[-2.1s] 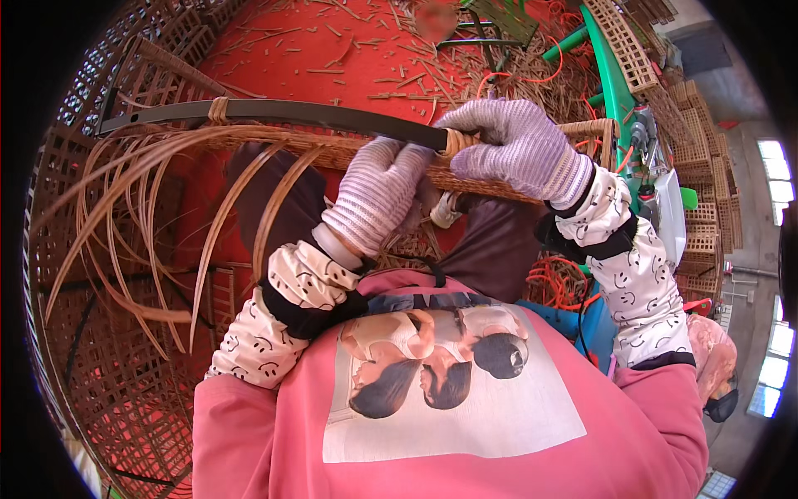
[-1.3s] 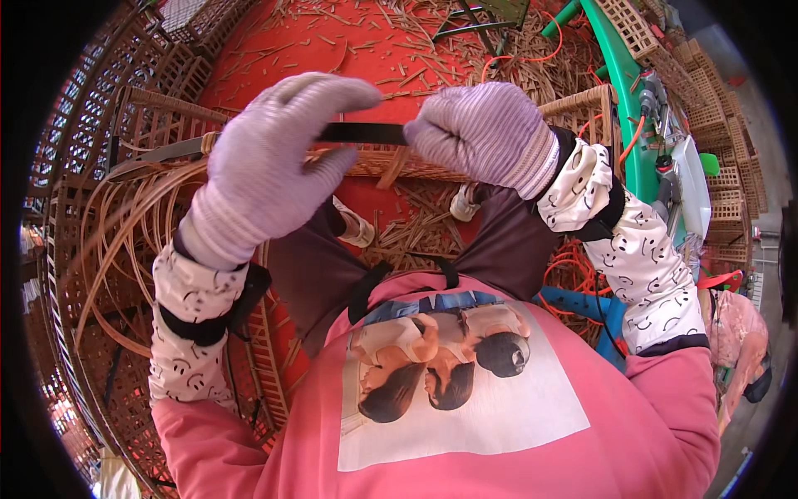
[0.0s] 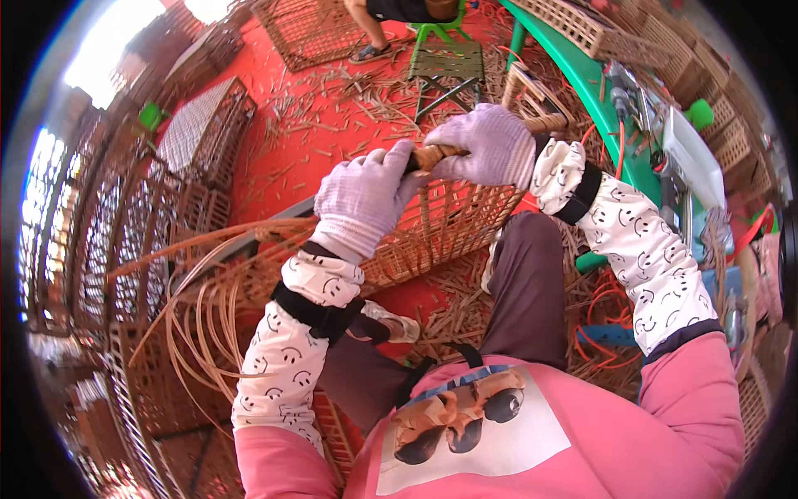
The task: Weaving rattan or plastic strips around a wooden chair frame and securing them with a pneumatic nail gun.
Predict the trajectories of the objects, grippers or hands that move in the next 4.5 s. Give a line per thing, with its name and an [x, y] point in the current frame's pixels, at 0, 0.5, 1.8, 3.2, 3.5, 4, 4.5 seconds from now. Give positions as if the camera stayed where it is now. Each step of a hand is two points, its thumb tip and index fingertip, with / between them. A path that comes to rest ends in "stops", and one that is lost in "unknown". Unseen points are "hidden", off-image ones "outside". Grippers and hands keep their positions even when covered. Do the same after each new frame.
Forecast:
woven rattan chair frame: [411, 225] [407, 234] [425, 221] [404, 234] [407, 233] [410, 234] [447, 228]
gray pneumatic nail gun: [671, 193] [671, 193] [665, 189] [481, 213] [417, 196] [270, 245] [681, 188]
left hand: [417, 180]/[399, 152] [417, 204]/[409, 177] [419, 170]/[421, 180] [440, 162]/[435, 181] [444, 162]/[437, 181] [438, 163]/[433, 185] [403, 153]/[410, 173]
right hand: [430, 172]/[428, 145] [426, 209]/[424, 159] [654, 197]/[674, 192] [554, 272]/[540, 237] [551, 272]/[550, 238] [536, 229]/[535, 184] [671, 208]/[673, 202]

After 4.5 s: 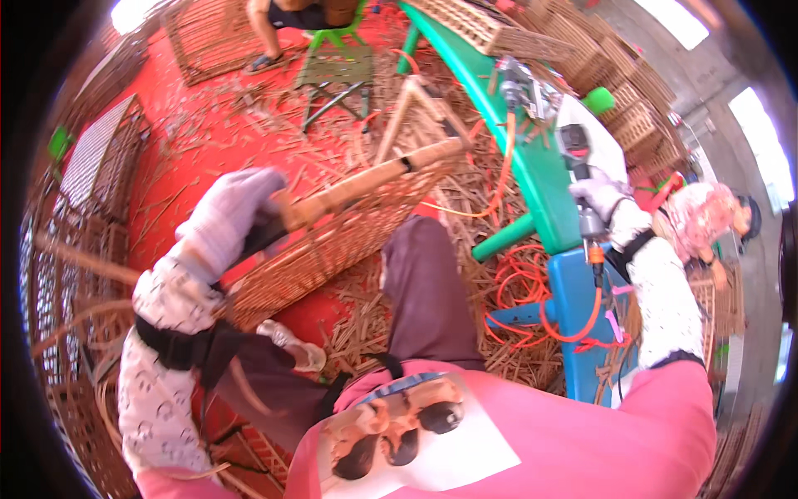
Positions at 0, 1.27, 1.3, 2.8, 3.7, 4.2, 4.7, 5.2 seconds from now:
woven rattan chair frame: [327, 243] [324, 261] [323, 263] [298, 279] [323, 277] [270, 274] [279, 266] [315, 298]
gray pneumatic nail gun: [580, 168] [568, 182] stops
pink-handled shears: [614, 318] [623, 288] [622, 283] [354, 209] hidden hidden [618, 312] [618, 312]
left hand: [274, 170]/[284, 190] [316, 248]/[316, 213] [318, 249]/[318, 214] [280, 197]/[287, 198] [307, 247]/[297, 229] [201, 269]/[191, 250] [227, 289]/[201, 284] [334, 203]/[336, 250]
right hand: [571, 188]/[573, 182] [623, 291]/[633, 268] [625, 284]/[635, 260] [395, 226]/[399, 184] [506, 207]/[514, 164] [370, 173]/[356, 144] [365, 182]/[356, 150] [321, 234]/[302, 212]

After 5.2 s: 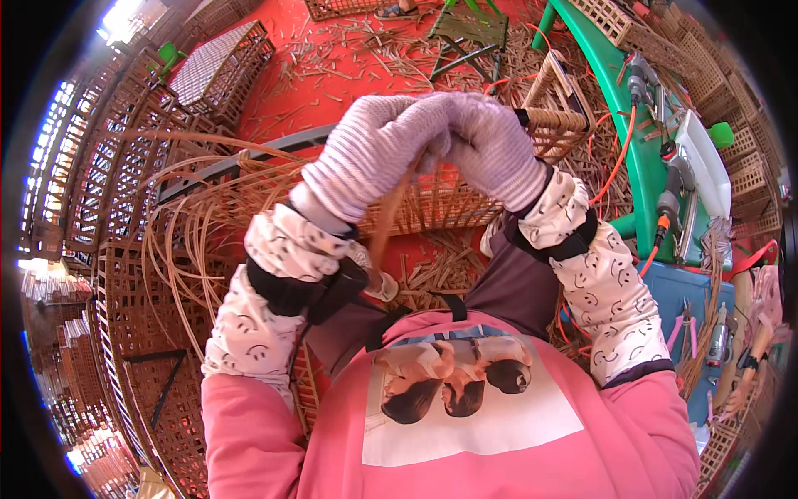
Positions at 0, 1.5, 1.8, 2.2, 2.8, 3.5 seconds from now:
woven rattan chair frame: [405, 193] [381, 203] [378, 205] [407, 195] [382, 202] [353, 199]
left hand: [446, 105]/[438, 151] [432, 167]/[392, 150] [432, 181]/[402, 128] [415, 188]/[418, 136] [402, 175]/[414, 146] [433, 187]/[427, 185]
right hand: [428, 140]/[414, 117] [374, 13]/[409, 86] [354, 9]/[389, 38] [368, 67]/[380, 81] [410, 169]/[411, 143] [412, 159]/[409, 141]

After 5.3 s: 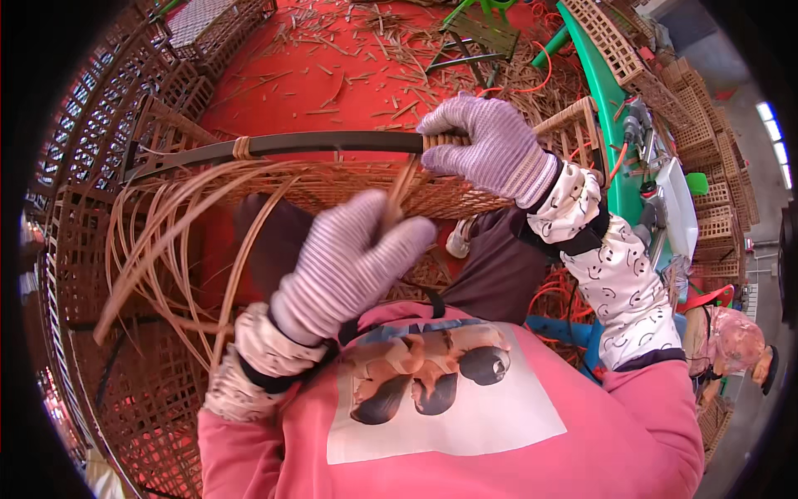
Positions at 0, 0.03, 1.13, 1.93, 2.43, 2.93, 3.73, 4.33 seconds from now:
woven rattan chair frame: [362, 177] [359, 177] [349, 181] [379, 186] [364, 182] [467, 172] [388, 196] [383, 205]
gray pneumatic nail gun: [652, 215] [652, 215] [652, 215] [652, 215] [652, 215] [647, 222] [660, 154] [520, 163]
left hand: [434, 212]/[402, 220] [426, 219]/[387, 231] [424, 173]/[416, 162] [368, 241]/[404, 126] [395, 139]/[386, 141] [368, 140]/[362, 142] [406, 154]/[391, 159] [415, 159]/[399, 164]
right hand: [425, 162]/[428, 135] [425, 163]/[429, 137] [415, 163]/[415, 137] [389, 160]/[416, 138] [377, 162]/[409, 154] [644, 212]/[657, 225] [656, 239]/[651, 205] [566, 261]/[556, 220]

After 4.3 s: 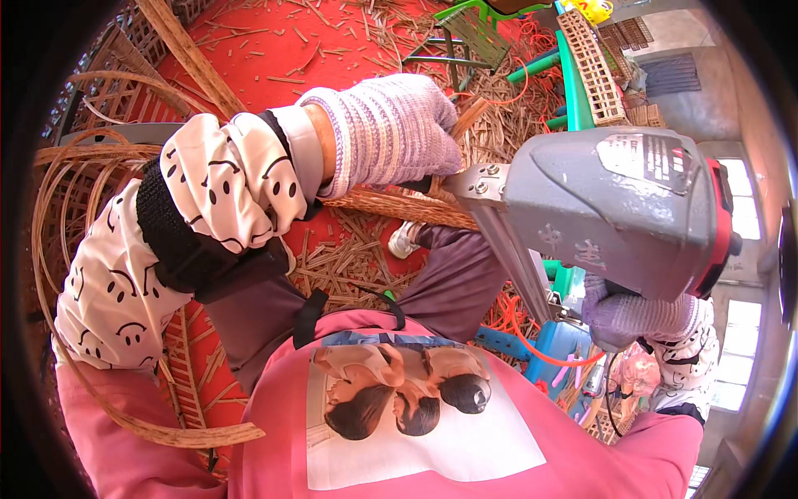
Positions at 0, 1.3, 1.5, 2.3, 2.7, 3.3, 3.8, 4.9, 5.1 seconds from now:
woven rattan chair frame: [380, 202] [462, 197] [481, 199] [408, 195] [376, 184] [354, 166] [397, 141] [339, 122] [341, 125]
gray pneumatic nail gun: [598, 218] [601, 266] [594, 263] stops
pink-handled shears: [560, 368] [560, 368] [560, 368] [610, 257] [482, 176] [616, 217] [608, 291] hidden hidden
left hand: [464, 168]/[435, 167] [428, 134]/[375, 156] [444, 154]/[400, 124] [411, 259]/[462, 166] [448, 122]/[444, 134] [314, 103]/[329, 66] [428, 50]/[437, 29] [255, 136]/[250, 123] [250, 20]/[241, 7]
right hand: [598, 302]/[586, 262] [583, 266]/[593, 264] [615, 265]/[608, 261] [603, 278]/[621, 242] [505, 215]/[508, 152] [600, 230]/[623, 202] [599, 285]/[613, 274] [524, 53]/[497, 46] [525, 52]/[497, 45]

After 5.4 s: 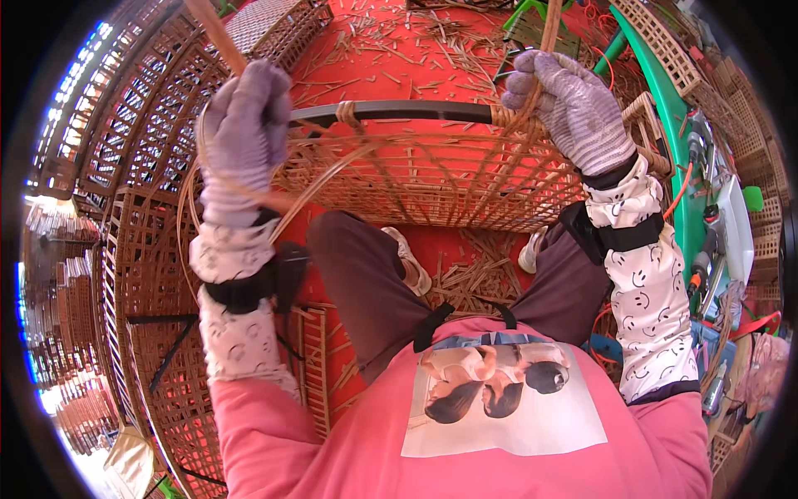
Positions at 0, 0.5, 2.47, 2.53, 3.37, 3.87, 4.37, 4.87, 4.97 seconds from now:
woven rattan chair frame: [418, 168] [433, 173] [447, 158] [443, 158] hidden hidden [451, 98] [449, 160] [446, 173]
left hand: [269, 61]/[295, 74] [346, 220]/[344, 262] [346, 166]/[336, 169] [377, 186]/[359, 171] unknown
right hand: [544, 60]/[520, 63] [536, 58]/[511, 60] [523, 26]/[510, 42] [518, 20]/[505, 37] [447, 255]/[445, 241] [448, 246]/[443, 233] [435, 232]/[432, 227] [502, 88]/[507, 72] [488, 95]/[478, 95]

